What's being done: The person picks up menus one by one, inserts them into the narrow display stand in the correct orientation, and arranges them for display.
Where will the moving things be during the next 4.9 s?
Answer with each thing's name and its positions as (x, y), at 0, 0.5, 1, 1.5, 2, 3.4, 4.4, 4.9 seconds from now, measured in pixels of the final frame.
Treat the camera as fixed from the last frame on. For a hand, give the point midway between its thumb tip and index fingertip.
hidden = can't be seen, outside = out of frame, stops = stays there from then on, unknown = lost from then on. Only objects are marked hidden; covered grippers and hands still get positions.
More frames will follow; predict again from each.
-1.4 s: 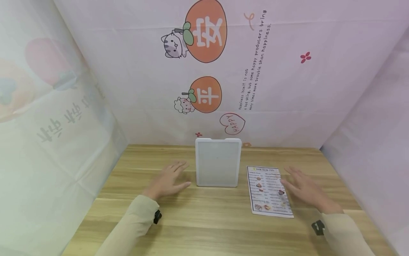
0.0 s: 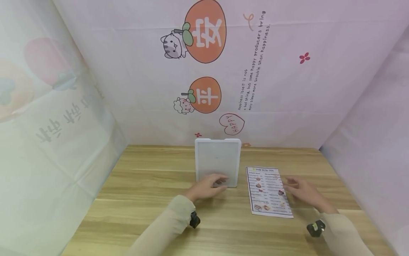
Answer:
printed dim sum menu sheet: (268, 191) (268, 191) (268, 191) (268, 191) (269, 191) (269, 192) (269, 183) (267, 174)
left hand: (232, 183) (243, 183) (251, 184) (252, 184) (255, 186) (255, 187) (257, 180) (254, 171)
right hand: (289, 182) (289, 183) (290, 185) (289, 186) (288, 187) (288, 189) (290, 180) (286, 172)

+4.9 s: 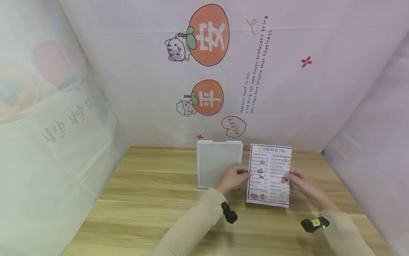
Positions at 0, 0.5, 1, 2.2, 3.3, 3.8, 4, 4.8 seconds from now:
printed dim sum menu sheet: (269, 176) (265, 167) (257, 156) (239, 124) (235, 111) (231, 112) (229, 112) (223, 114)
left hand: (255, 174) (251, 164) (243, 153) (224, 123) (219, 113) (216, 115) (215, 115) (208, 116)
right hand: (288, 175) (284, 164) (277, 155) (261, 126) (257, 113) (253, 113) (252, 113) (246, 116)

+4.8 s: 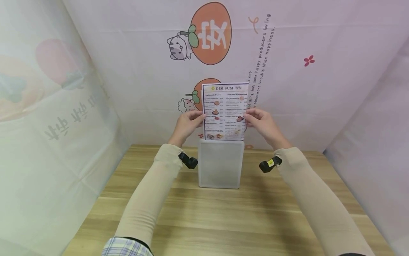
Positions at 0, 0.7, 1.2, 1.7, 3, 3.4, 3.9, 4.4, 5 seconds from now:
printed dim sum menu sheet: (225, 113) (224, 118) (224, 122) (223, 127) (222, 137) stops
left hand: (210, 115) (209, 119) (209, 123) (209, 128) (208, 137) (208, 138) (209, 134) stops
right hand: (247, 115) (246, 119) (245, 123) (245, 129) (245, 139) (244, 140) (244, 140) (245, 133) (245, 134)

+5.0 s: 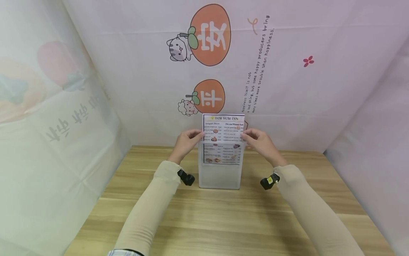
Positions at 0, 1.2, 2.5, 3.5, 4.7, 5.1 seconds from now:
printed dim sum menu sheet: (223, 140) (222, 146) (222, 146) (222, 148) (222, 153) (222, 153)

